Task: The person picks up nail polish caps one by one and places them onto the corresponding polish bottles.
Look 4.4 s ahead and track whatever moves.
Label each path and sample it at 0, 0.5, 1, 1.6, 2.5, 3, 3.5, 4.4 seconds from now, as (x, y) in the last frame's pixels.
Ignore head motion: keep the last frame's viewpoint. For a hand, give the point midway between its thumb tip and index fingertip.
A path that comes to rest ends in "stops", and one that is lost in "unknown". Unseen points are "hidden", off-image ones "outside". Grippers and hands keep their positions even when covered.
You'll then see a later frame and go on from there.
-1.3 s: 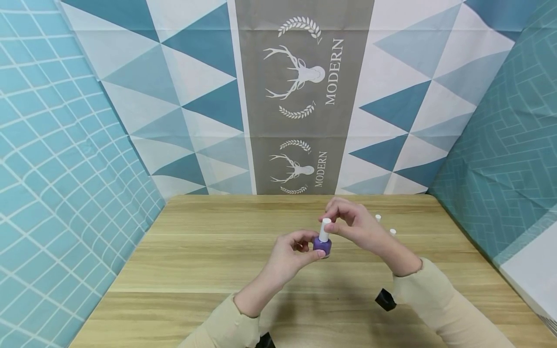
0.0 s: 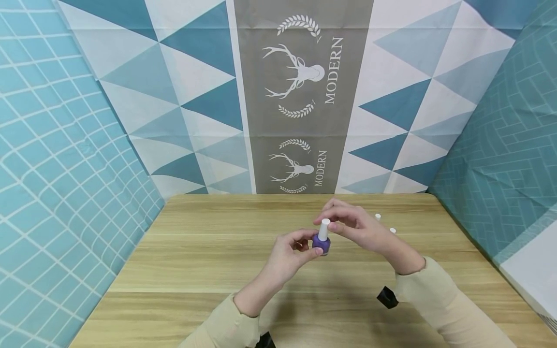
purple nail polish bottle: (322, 245) (322, 245) (322, 244) (322, 245) (321, 243) (323, 242) (337, 240) (360, 240)
white nail polish cap: (324, 229) (324, 228) (324, 228) (324, 229) (322, 227) (324, 227) (342, 225) (365, 228)
left hand: (319, 244) (319, 245) (319, 245) (319, 245) (318, 244) (320, 243) (307, 237) (273, 239)
right hand: (318, 227) (317, 227) (318, 229) (316, 227) (315, 226) (317, 227) (334, 225) (359, 226)

